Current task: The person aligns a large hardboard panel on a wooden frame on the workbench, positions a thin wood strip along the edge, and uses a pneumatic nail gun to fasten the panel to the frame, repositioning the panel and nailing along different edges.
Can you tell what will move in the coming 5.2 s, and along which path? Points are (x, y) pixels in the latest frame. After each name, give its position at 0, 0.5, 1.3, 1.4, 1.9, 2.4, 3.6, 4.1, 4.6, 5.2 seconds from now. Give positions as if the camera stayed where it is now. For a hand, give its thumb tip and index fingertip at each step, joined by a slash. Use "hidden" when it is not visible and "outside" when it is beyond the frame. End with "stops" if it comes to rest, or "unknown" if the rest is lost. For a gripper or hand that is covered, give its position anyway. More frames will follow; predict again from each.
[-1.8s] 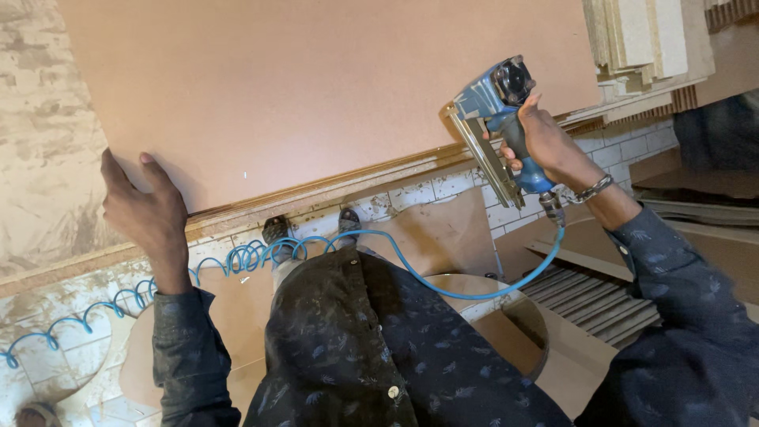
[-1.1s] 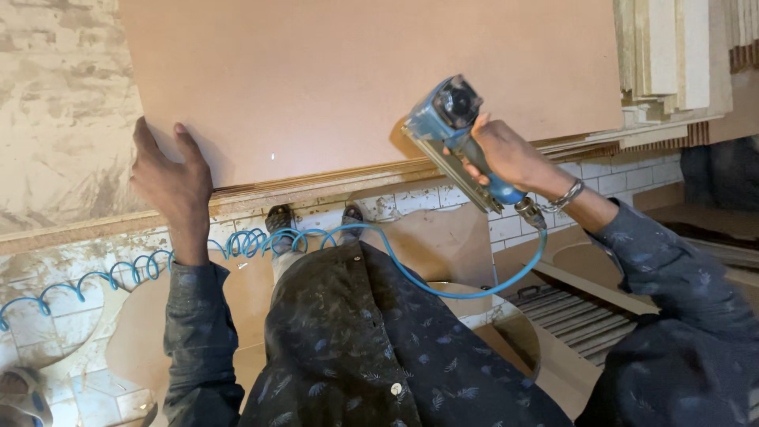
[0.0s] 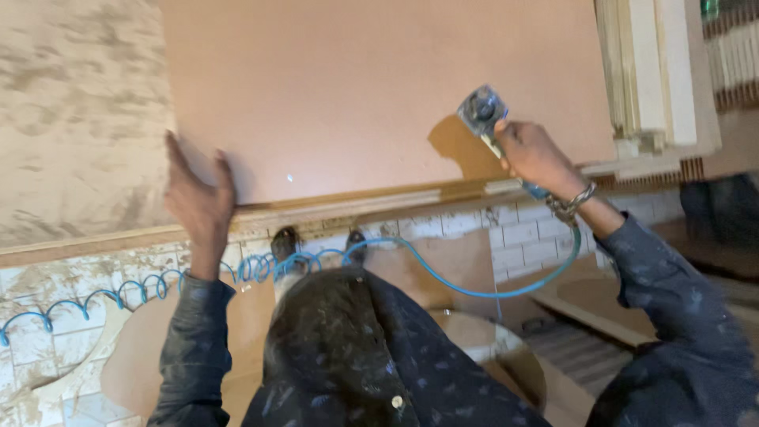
blue pneumatic nail gun with air hose: (492, 128) (254, 75) (67, 7) stops
large brown hardboard panel: (385, 83) outside outside outside outside (401, 42) (374, 113) (396, 81) (389, 16) outside
left hand: (226, 158)/(168, 134) (274, 201)/(226, 134) (151, 193)/(153, 193) (186, 169)/(196, 181) (225, 138)/(217, 176) (302, 317)/(291, 336) (510, 315)/(505, 304) (182, 208)/(131, 185) (203, 193)/(158, 151) (178, 148)/(155, 131)
right hand: (497, 120)/(501, 155) (237, 102)/(271, 81) (257, 200)/(248, 122) (295, 202)/(303, 128) (368, 178)/(361, 142) (448, 300)/(463, 243) (567, 273)/(566, 254) (543, 241)/(547, 230) (549, 168)/(556, 172) (546, 153)/(584, 161)

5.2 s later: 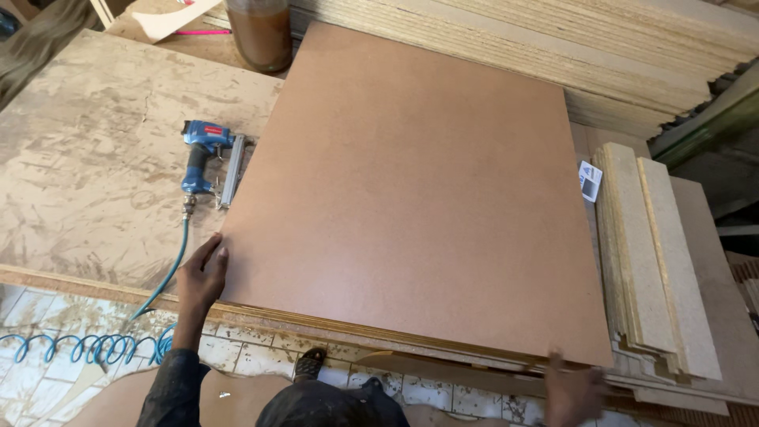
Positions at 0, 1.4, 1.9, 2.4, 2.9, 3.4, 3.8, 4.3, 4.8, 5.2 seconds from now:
large brown hardboard panel: (421, 184) (410, 185) (414, 196) (408, 188) (403, 190) (409, 199) (409, 199) (397, 222) (388, 220) (390, 218)
thin pale wood strip: (676, 257) (676, 257) (676, 257) (675, 250) (676, 240) (684, 346) (489, 411) (435, 423) (444, 387) (404, 350)
left hand: (224, 250)/(217, 234) (196, 255)/(219, 255) (194, 257)/(205, 247) (245, 303)/(223, 260) (241, 295)/(215, 257) (501, 344)/(502, 307) (378, 375)/(367, 361) (335, 335)/(342, 318) (325, 311)/(331, 304) (305, 335)/(318, 296)
right hand: (558, 348)/(603, 370) (573, 263)/(583, 260) (570, 263)/(580, 273) (650, 292)/(696, 288) (685, 300)/(722, 309) (591, 381)/(578, 347) (493, 422)/(486, 413) outside (472, 421)/(461, 405) (431, 369)/(436, 360)

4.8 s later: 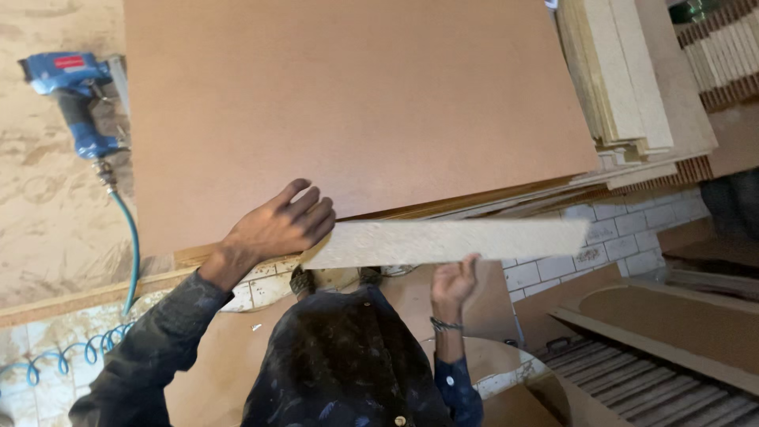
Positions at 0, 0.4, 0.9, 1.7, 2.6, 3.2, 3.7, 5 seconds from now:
large brown hardboard panel: (350, 95) (350, 92) (350, 87) (356, 113) (371, 115) (379, 87) (379, 101) (362, 135)
thin pale wood strip: (445, 242) (402, 225) (383, 232) (395, 225) hidden hidden hidden hidden
left hand: (319, 219)/(322, 211) (309, 250)/(304, 208) (251, 276)/(260, 239) (247, 251)/(251, 246) (246, 252)/(243, 249) (251, 245)/(237, 243) (246, 247)/(245, 245) (233, 255)/(232, 256)
right hand: (479, 258)/(465, 249) (432, 232)/(432, 223) (526, 201)/(530, 198) (529, 192)/(531, 194) (532, 186)/(536, 185) (536, 181)/(534, 184) (537, 184)/(538, 185) (537, 185)/(536, 195)

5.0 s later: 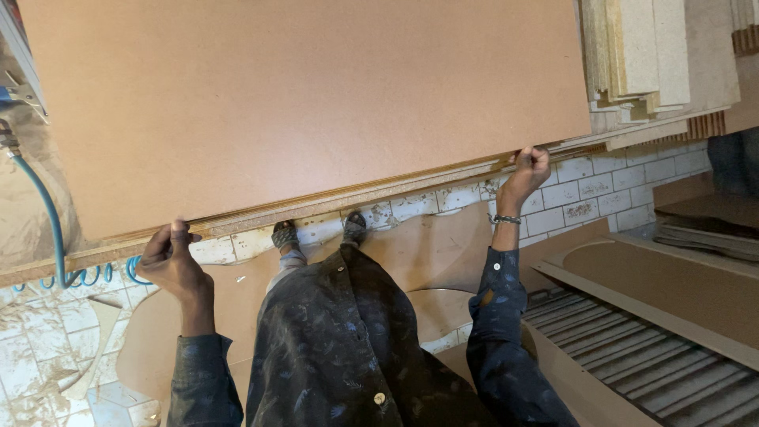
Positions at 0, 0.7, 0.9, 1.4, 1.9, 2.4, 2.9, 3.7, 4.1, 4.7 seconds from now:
blue pneumatic nail gun with air hose: (14, 83) (14, 83) (14, 83) (14, 83) (14, 83) (14, 83) outside (542, 158) (544, 147) (301, 167)
large brown hardboard panel: (314, 83) (313, 70) (316, 68) (304, 54) (273, 28) (253, 63) stops
left hand: (180, 222)/(180, 222) (187, 216)/(186, 215) (189, 214)/(189, 212) (189, 210)/(191, 207) (214, 202)/(214, 200) (127, 217)/(94, 206) (169, 234)/(165, 232) (316, 186)/(299, 144) (310, 191)/(297, 151) (244, 203)/(188, 141)
right hand: (527, 141)/(526, 153) (531, 137)/(529, 147) (533, 135)/(530, 146) (528, 132)/(527, 140) (547, 127)/(543, 133) (32, 78)/(31, 1) outside (582, 146)/(523, 167) (584, 120)/(532, 157) (297, 157)/(338, 185)

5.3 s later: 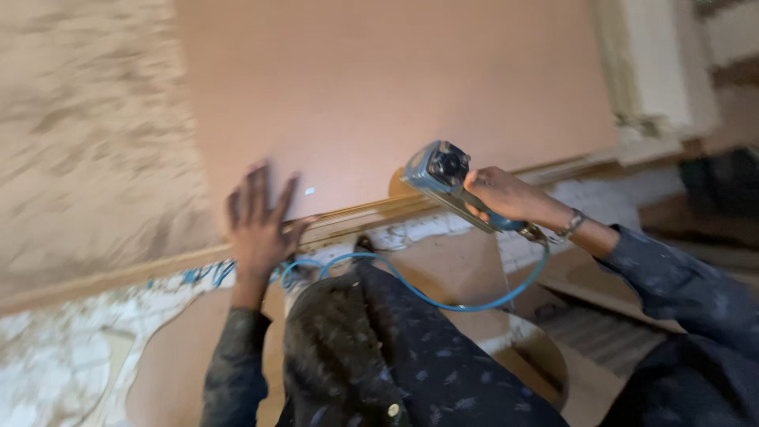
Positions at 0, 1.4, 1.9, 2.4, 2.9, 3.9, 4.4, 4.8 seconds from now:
blue pneumatic nail gun with air hose: (451, 183) (483, 177) (517, 156) (323, 112) (53, 25) (64, 51) stops
large brown hardboard panel: (391, 83) (391, 83) (391, 83) (391, 83) (391, 83) outside outside (523, 174)
left hand: (316, 218)/(293, 174) (307, 219)/(284, 193) (307, 218)/(286, 191) (316, 212)/(308, 195) (232, 239)/(204, 225) (375, 216)/(361, 226) outside (571, 310)/(569, 296)
right hand: (459, 169)/(475, 208) (498, 156)/(485, 193) (531, 137)/(530, 181) (312, 138)/(335, 120) outside (557, 155)/(566, 117) unknown

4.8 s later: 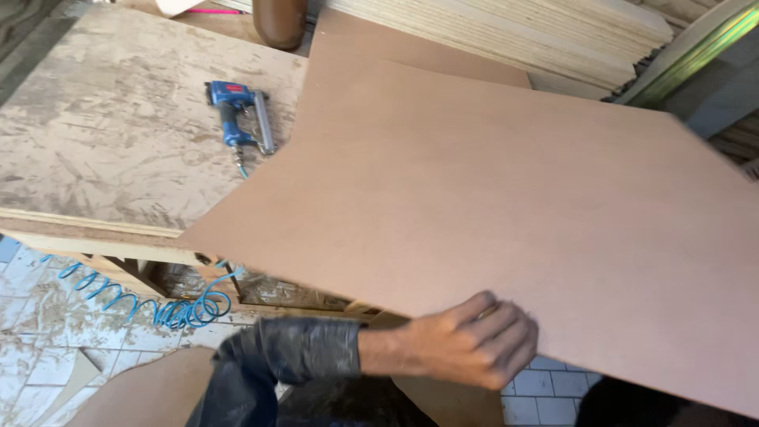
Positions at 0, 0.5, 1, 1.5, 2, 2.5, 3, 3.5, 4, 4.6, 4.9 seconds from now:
large brown hardboard panel: (486, 202) (422, 165) (418, 152) (423, 147) (427, 150) (429, 156) (431, 157) (429, 154) (428, 155) (430, 159) (423, 159)
left hand: (523, 324)/(521, 311) (456, 324)/(453, 298) (294, 256)/(271, 234) (274, 231)/(265, 213) (264, 216)/(257, 208) (252, 217)/(259, 207) (261, 208)/(258, 198) (248, 218)/(251, 201) (251, 219)/(260, 200) (245, 228)/(257, 209) (247, 230)/(260, 212)

